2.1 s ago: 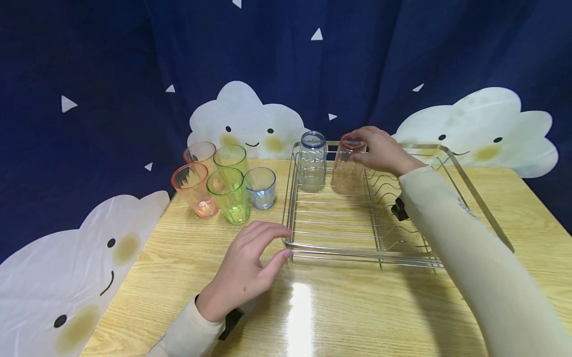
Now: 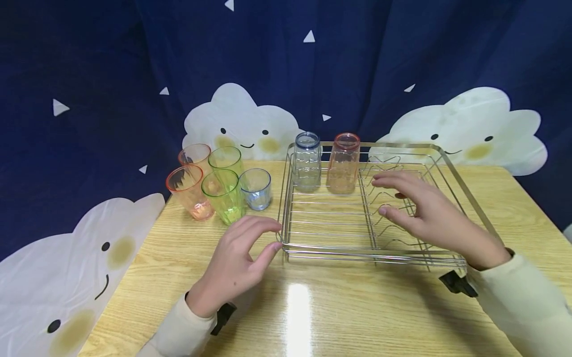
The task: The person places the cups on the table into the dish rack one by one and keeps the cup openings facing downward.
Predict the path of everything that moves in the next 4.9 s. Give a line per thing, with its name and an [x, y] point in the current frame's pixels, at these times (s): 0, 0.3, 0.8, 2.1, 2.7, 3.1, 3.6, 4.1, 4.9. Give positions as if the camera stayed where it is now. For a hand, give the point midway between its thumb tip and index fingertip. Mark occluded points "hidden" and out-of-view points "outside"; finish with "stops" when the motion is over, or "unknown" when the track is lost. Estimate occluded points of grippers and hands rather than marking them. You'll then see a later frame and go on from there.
left hand: [283, 236] [279, 233] [255, 209] [236, 194] [237, 197] [237, 201] [234, 202] [235, 202] [227, 201]
right hand: [377, 195] [376, 207] [373, 213] [374, 216] [372, 218] [372, 220] [369, 219] [372, 220] [373, 221]

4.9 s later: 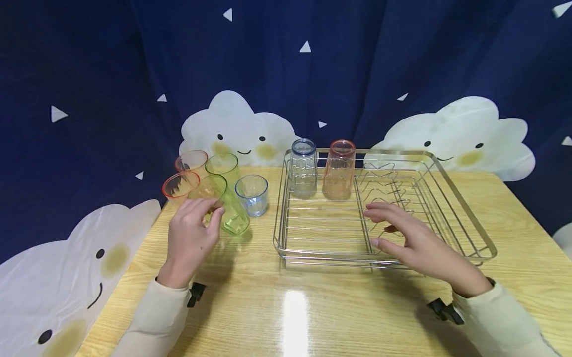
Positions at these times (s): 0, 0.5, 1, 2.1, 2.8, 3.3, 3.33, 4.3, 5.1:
tall green plastic cup: [223, 205] [214, 197] [213, 193] [293, 214] [315, 228] [325, 226] [325, 226] [329, 225] [329, 215]
left hand: [225, 206] [218, 202] [216, 203] [282, 238] [298, 252] [297, 251] [297, 251] [288, 251] [284, 245]
right hand: [369, 225] [369, 225] [368, 227] [358, 231] [347, 239] [358, 231] [359, 231] [365, 226] [364, 217]

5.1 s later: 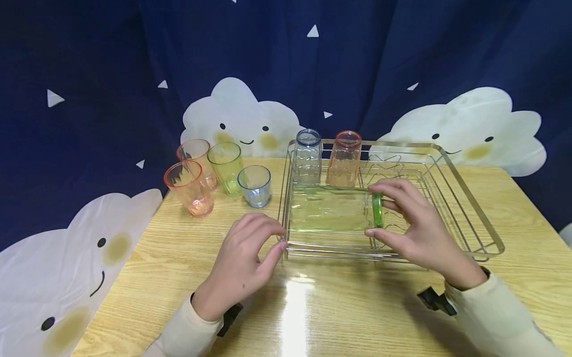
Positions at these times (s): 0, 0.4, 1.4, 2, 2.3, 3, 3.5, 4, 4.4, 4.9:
tall green plastic cup: [335, 209] [341, 203] [343, 192] [341, 193] [340, 190] [334, 181] [330, 182] [322, 183] [319, 183] [314, 183]
right hand: [371, 211] [371, 203] [358, 186] [351, 181] [348, 178] [339, 166] [331, 166] [322, 167] [317, 168] [312, 167]

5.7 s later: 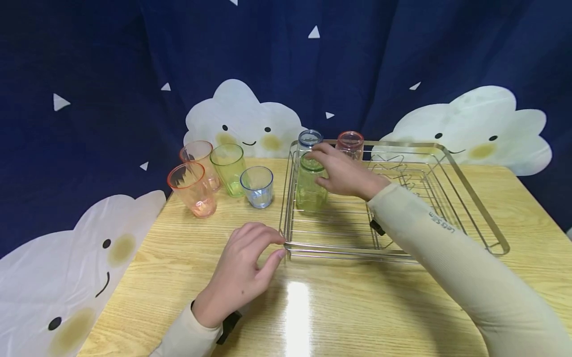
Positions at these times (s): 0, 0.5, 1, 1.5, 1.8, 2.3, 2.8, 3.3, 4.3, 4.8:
left hand: [287, 247] [285, 247] [285, 246] [286, 244] [283, 244] [280, 241] [273, 234] [266, 215] [262, 194] [266, 189]
right hand: [312, 169] [316, 168] [344, 158] [372, 164] [382, 176] [383, 198] [377, 206] [379, 209] [381, 214] [380, 216]

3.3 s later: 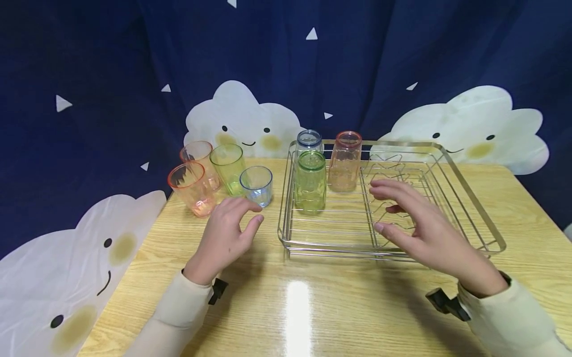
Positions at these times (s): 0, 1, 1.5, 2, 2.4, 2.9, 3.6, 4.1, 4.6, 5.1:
left hand: [264, 214] [262, 193] [265, 189] [265, 190] [266, 189] [266, 191] [267, 193] [266, 195] [266, 195] [263, 188]
right hand: [376, 207] [377, 212] [377, 214] [379, 215] stops

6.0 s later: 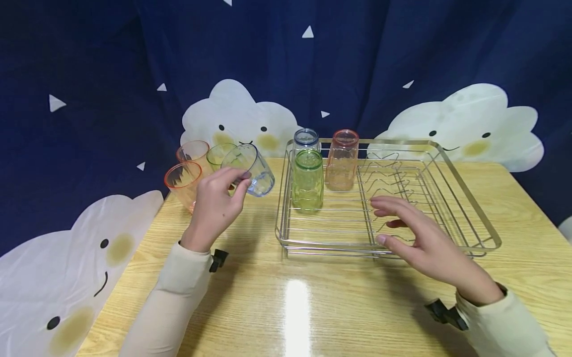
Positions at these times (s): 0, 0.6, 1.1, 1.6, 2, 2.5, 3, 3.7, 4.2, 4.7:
short blue plastic cup: [249, 171] [249, 173] [259, 175] [275, 182] [293, 187] [317, 199] [328, 208] [337, 214] [345, 215] [351, 210]
left hand: [254, 178] [250, 181] [257, 186] [273, 198] [289, 207] [312, 221] [321, 230] [325, 236] [323, 236] [319, 232]
right hand: [376, 219] [374, 219] [372, 219] [368, 221] [364, 219] [359, 220] [353, 221] [354, 221] [362, 218] [370, 212]

